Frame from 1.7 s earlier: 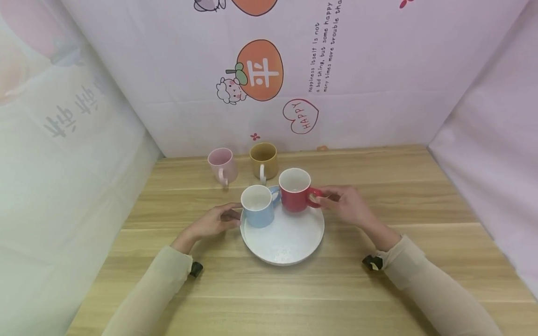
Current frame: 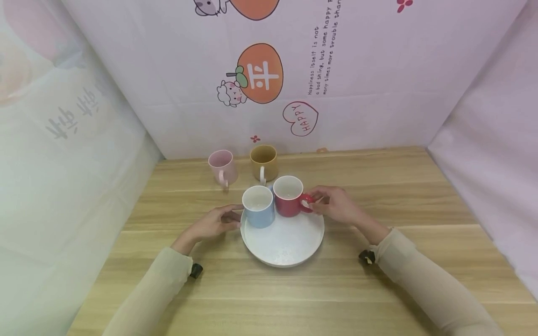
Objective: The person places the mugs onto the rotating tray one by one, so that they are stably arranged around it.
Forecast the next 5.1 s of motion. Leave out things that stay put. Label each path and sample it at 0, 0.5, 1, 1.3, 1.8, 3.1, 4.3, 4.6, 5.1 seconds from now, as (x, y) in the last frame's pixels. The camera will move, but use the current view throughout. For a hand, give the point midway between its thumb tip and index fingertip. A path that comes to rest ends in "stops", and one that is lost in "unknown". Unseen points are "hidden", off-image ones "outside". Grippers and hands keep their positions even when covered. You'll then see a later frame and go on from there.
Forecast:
right hand: (312, 201) (313, 199) (314, 199) (315, 198) (315, 196) (321, 201) (322, 204) stops

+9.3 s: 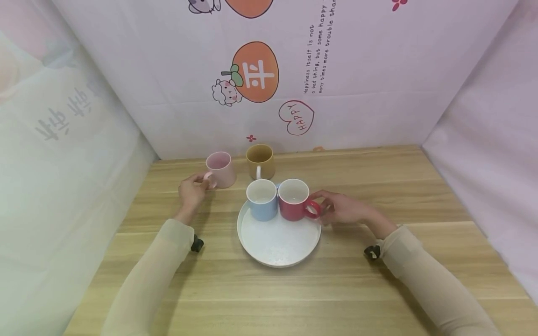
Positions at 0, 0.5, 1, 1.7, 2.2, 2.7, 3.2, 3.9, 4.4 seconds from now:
pink mug: (220, 170) (220, 172) (217, 171) (217, 174) (217, 179) (218, 184) (220, 191) (226, 199) (233, 208)
left hand: (212, 178) (212, 179) (209, 179) (207, 183) (206, 188) (206, 194) (206, 202) (211, 211) (217, 220)

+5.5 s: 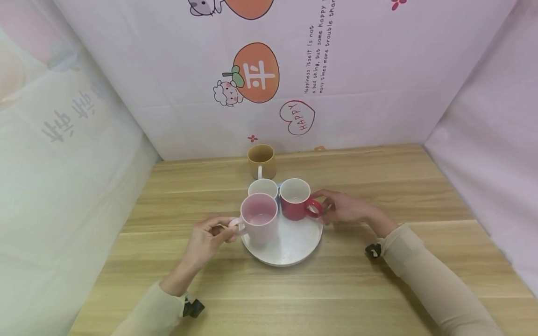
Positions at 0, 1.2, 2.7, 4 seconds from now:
pink mug: (260, 217) (293, 225) (302, 226) (303, 228)
left hand: (242, 226) (275, 230) (286, 234) (284, 236)

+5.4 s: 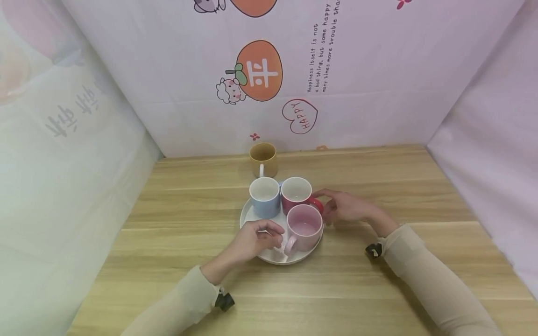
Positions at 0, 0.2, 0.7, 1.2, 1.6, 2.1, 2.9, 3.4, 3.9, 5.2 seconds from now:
left hand: (287, 238) (280, 230) (264, 211) (252, 194) (246, 185) (249, 177) (260, 174) (265, 174) (264, 174) (254, 172)

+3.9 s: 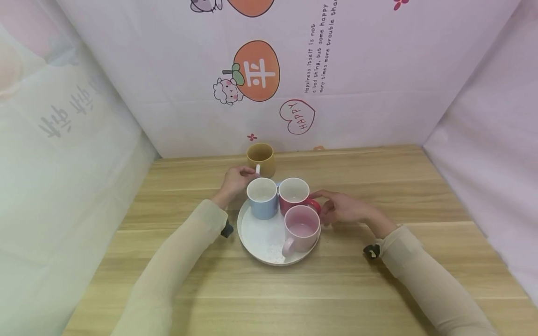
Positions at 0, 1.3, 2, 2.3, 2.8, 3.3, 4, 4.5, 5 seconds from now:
mustard yellow mug with white handle: (261, 161) (260, 162) (260, 162) (260, 161) (260, 162) (259, 165) (252, 165) (247, 167) (241, 172)
left hand: (262, 175) (251, 173) (253, 172) (253, 173) (251, 173) (249, 174) (241, 174) (236, 176) (230, 180)

